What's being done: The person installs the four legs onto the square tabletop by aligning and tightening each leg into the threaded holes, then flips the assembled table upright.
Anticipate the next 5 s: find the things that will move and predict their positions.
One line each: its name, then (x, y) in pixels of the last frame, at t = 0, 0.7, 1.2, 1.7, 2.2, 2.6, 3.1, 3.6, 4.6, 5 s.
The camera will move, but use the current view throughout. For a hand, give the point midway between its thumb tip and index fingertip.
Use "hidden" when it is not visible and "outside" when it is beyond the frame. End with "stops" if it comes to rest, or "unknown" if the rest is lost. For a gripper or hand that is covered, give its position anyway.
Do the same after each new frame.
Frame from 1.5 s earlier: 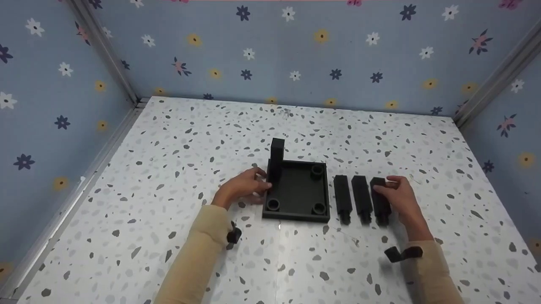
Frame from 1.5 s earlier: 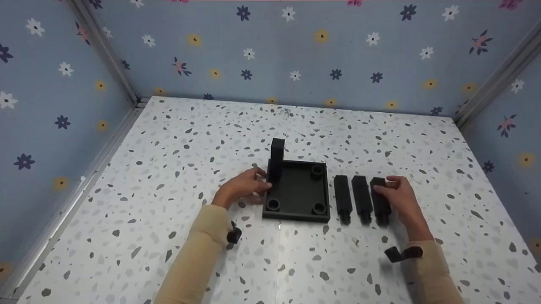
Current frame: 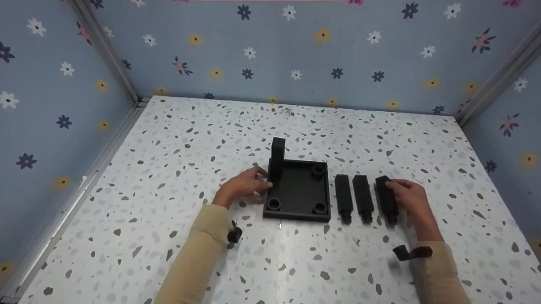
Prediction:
black square table leg: (387, 199) (387, 192) (379, 182) (371, 173) (359, 164) (348, 156) (335, 154) (327, 153) stops
right hand: (382, 177) (386, 168) (382, 159) (375, 151) (368, 145) (357, 140) (343, 137) (333, 135) (326, 142) (324, 142)

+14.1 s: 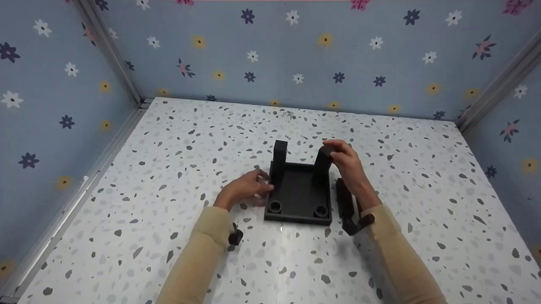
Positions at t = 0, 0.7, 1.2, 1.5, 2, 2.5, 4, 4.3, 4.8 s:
right hand: (321, 144) (321, 146) (324, 141) (321, 141) (320, 144) (321, 144) (321, 146) (322, 147) (341, 147)

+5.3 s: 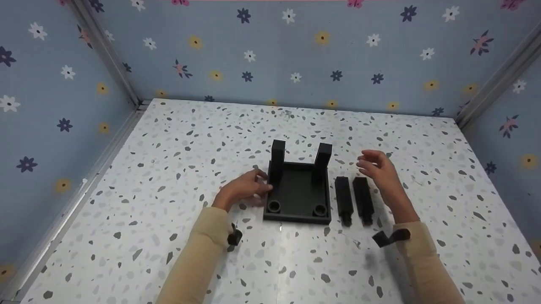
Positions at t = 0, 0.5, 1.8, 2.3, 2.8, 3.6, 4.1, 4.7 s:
black square table leg: (363, 200) (363, 200) (366, 200) (367, 199) (367, 196) (364, 189) (351, 187) (322, 187)
right hand: (354, 152) (364, 160) (357, 174) (361, 174) (364, 171) (359, 163) (348, 159) (321, 160)

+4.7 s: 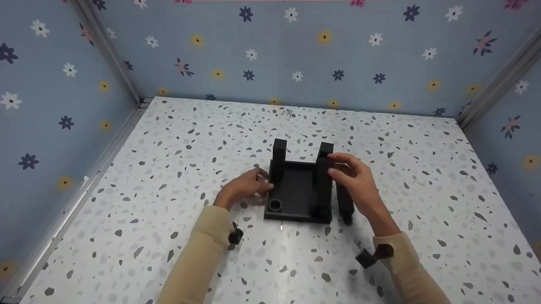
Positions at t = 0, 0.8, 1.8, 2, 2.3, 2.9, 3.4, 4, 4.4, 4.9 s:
black square table leg: (325, 186) (296, 187) (276, 190) stops
right hand: (322, 159) (296, 165) (274, 173) (272, 174) (272, 178) (275, 181) (276, 179) (271, 170) stops

